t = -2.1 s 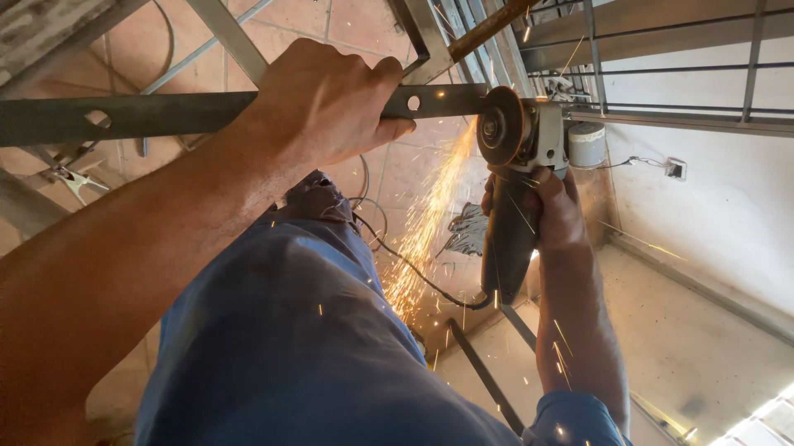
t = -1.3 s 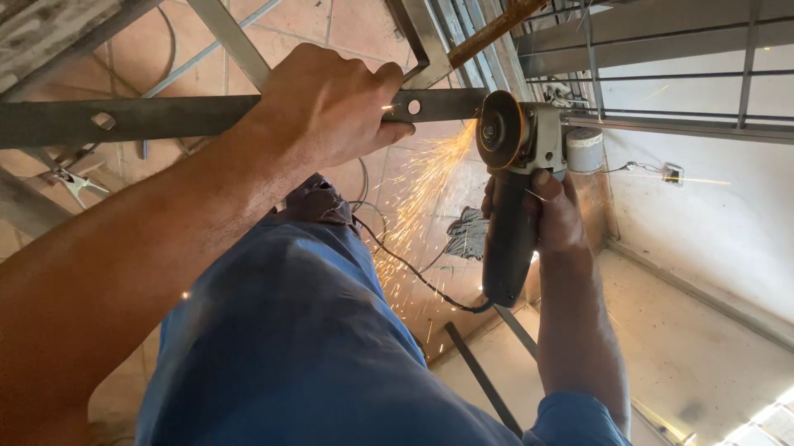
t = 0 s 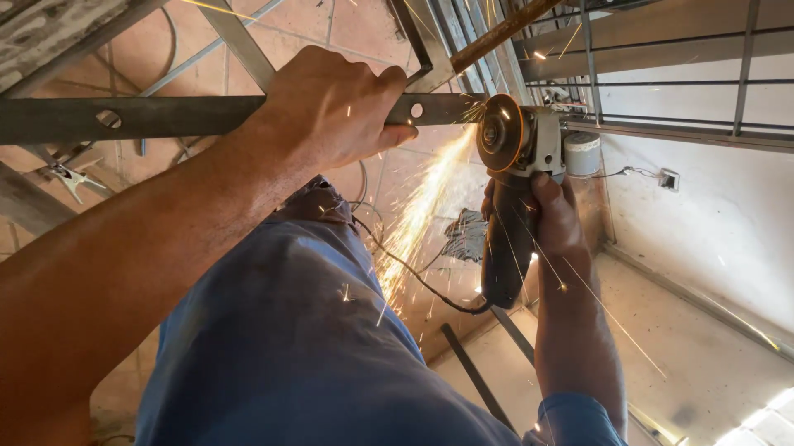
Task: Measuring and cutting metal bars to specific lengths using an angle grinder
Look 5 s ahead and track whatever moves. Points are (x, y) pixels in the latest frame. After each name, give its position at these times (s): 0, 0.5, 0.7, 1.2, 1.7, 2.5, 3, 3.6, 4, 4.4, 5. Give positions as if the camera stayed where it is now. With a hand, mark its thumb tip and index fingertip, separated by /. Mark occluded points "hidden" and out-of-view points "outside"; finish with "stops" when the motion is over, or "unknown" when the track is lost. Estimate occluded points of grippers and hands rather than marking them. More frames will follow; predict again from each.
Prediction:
angle grinder: (516, 192) (517, 186) (514, 188) (511, 192) (517, 184) (516, 183) (513, 191) (515, 182) (513, 184) (516, 182) (514, 233)
right hand: (538, 179)/(499, 172) (539, 175)/(500, 168) (536, 172)/(498, 173) (530, 176)/(496, 171) (539, 167)/(504, 162) (539, 167)/(498, 162) (536, 172)/(502, 166) (538, 166)/(495, 165) (537, 166)/(498, 163) (543, 158)/(498, 164) (531, 221)/(505, 206)

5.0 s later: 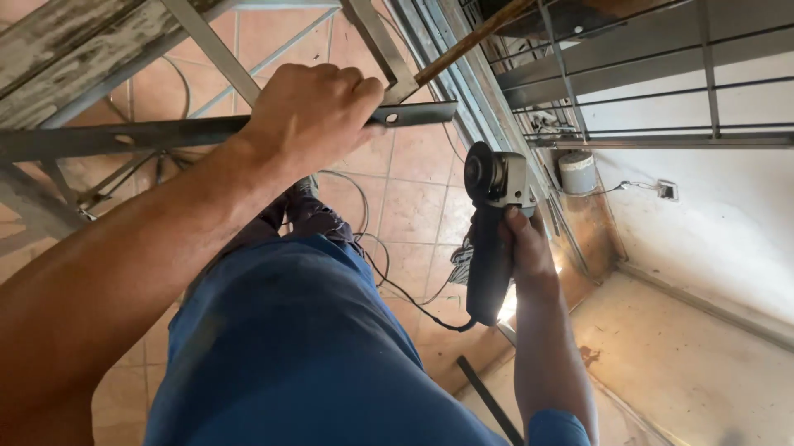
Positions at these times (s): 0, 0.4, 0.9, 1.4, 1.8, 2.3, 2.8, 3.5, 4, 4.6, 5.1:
angle grinder: (495, 225) (505, 217) (506, 171) (505, 194) (484, 212) (476, 171) (459, 143) (510, 188) (520, 233) (497, 219) (479, 215)
flat metal bar with holes: (223, 131) (233, 157) (217, 154) (182, 160) (68, 172) outside outside outside hidden hidden hidden
flat metal bar with holes: hidden hidden hidden hidden hidden hidden hidden outside (276, 165) (284, 135) (260, 131)
left hand: (385, 132)/(360, 92) (364, 161)/(351, 125) (292, 126)/(259, 125) (292, 128)/(252, 129) (182, 164)/(160, 143) (131, 111)/(107, 52) outside (138, 96)/(88, 59) (199, 171)/(162, 138) (291, 147)/(229, 155) (313, 174)/(245, 155)
right hand: (508, 210)/(486, 203) (487, 230)/(529, 186) (484, 196)/(534, 144) (491, 230)/(515, 166) (460, 213)/(501, 144) (449, 178)/(485, 93) (465, 139)/(477, 89) (543, 191)/(512, 158) (544, 238)/(516, 208) (516, 210)/(492, 198) (496, 204)/(467, 187)

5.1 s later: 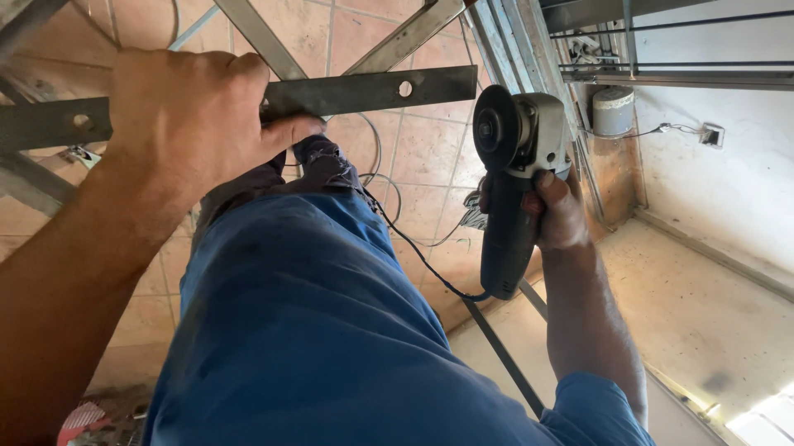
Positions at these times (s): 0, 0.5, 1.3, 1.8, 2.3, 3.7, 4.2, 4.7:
flat metal bar with holes: (230, 105) (208, 110) (188, 107) (154, 106) (88, 111) (27, 126) (40, 128) (25, 133)
left hand: (317, 128)/(233, 103) (321, 119)/(232, 105) (327, 121)/(236, 105) (323, 120)/(234, 103) (312, 119)/(269, 44) (235, 93)/(322, 51) (246, 102)/(304, 56) (257, 96)/(307, 48)
right hand: (541, 179)/(503, 150) (533, 180)/(498, 154) (533, 179)/(497, 158) (538, 175)/(498, 154) (539, 174)/(514, 183) (534, 171)/(491, 161) stops

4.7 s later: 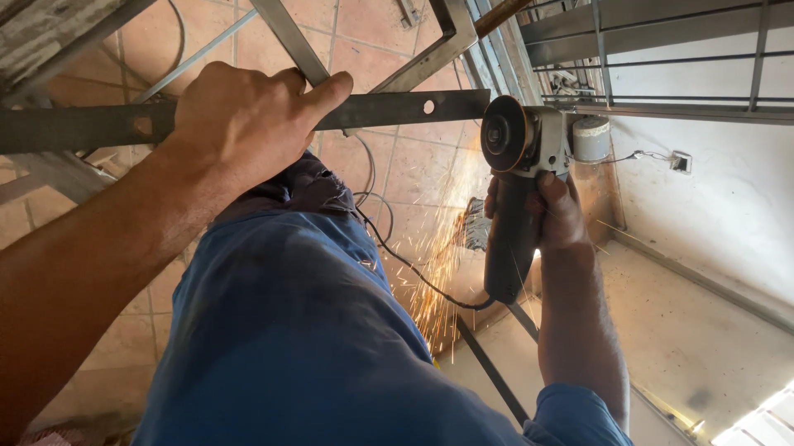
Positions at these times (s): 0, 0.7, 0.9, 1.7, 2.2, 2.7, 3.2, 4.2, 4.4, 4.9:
angle grinder: (519, 193) (519, 193) (518, 194) (516, 193) (517, 192) (517, 192) (512, 206) (498, 211) (496, 208) (494, 201)
left hand: (293, 113)/(340, 73) (295, 120)/(338, 75) (295, 121)/(340, 75) (298, 119)/(337, 78) (297, 126)/(334, 80) (292, 119)/(334, 80) (297, 121)/(334, 72) (306, 116)/(277, 100) stops
right hand: (544, 180)/(502, 172) (542, 180)/(501, 173) (542, 179)/(500, 176) (541, 179)/(498, 175) (542, 179)/(499, 177) (543, 178)/(500, 176) (538, 193)/(492, 193) (518, 198)/(485, 187) (515, 195)/(481, 187) (513, 186)/(475, 181)

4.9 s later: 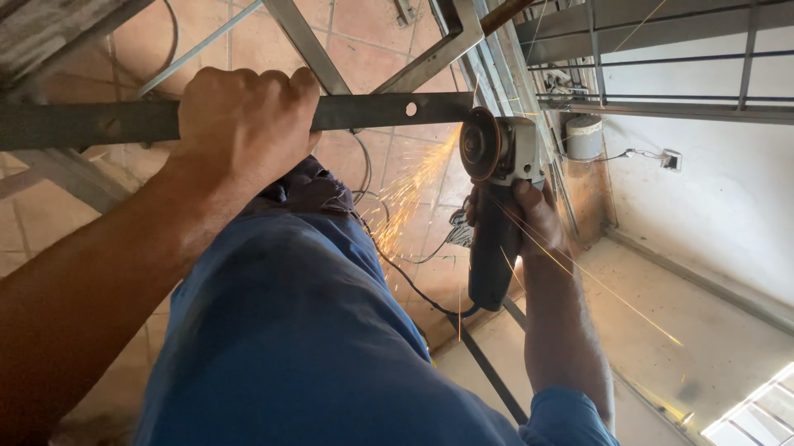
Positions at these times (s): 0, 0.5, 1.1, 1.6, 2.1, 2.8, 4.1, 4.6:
angle grinder: (499, 201) (499, 195) (497, 194) (498, 191) (499, 188) stops
right hand: (519, 185)/(479, 180) (520, 184)/(485, 174) (519, 180)/(481, 175) (521, 178)/(482, 170) (521, 177)/(480, 170) (522, 173)/(483, 164) stops

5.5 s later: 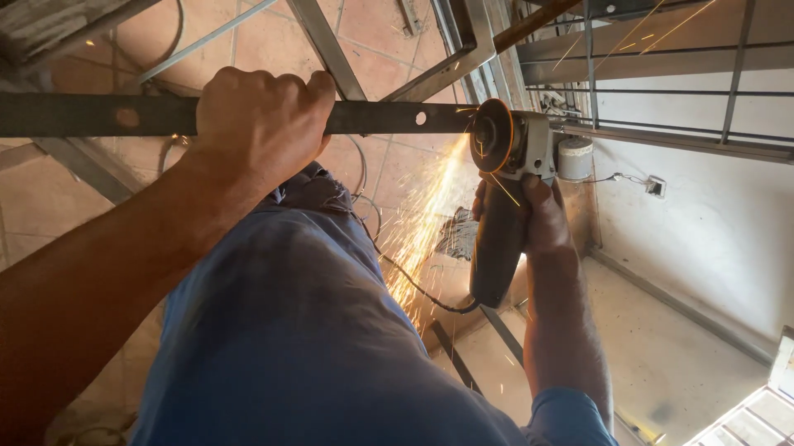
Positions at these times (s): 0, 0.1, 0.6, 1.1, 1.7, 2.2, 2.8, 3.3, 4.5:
flat metal bar with holes: (238, 116) (238, 117) (238, 116) (239, 114) (237, 114) (237, 115) (237, 116) (224, 105) (215, 132)
left hand: (307, 110)/(300, 103) (306, 110)/(300, 103) (309, 114)/(300, 102) (309, 113)/(302, 100) (309, 114)/(304, 96) (315, 121)/(303, 96) (308, 110)/(301, 96) (316, 110)/(303, 89) (281, 122)/(279, 134)
right hand: (529, 180)/(485, 179) (530, 180)/(489, 178) (527, 178)/(492, 168) (527, 178)/(488, 176) (529, 177)/(487, 173) (530, 173)/(487, 174) (530, 170)/(487, 175) (534, 170)/(477, 167) (476, 207)/(532, 165)

